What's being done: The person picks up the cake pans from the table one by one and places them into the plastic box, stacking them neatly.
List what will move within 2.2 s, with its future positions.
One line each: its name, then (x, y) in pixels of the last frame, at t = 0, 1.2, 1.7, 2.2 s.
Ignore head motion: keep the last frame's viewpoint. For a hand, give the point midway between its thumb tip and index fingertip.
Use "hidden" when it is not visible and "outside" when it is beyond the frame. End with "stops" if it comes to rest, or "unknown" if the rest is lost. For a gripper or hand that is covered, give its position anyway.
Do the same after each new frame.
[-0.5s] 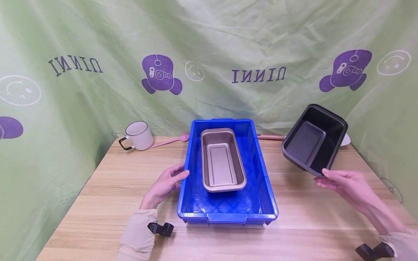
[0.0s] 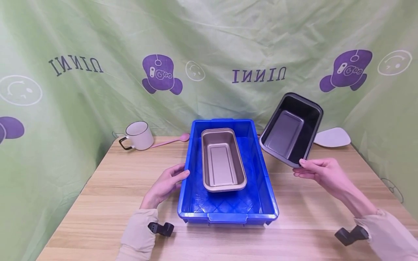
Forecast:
black rectangular loaf pan: (291, 130) (239, 148) (228, 159) hidden
right hand: (300, 166) (260, 179) (253, 181) unknown

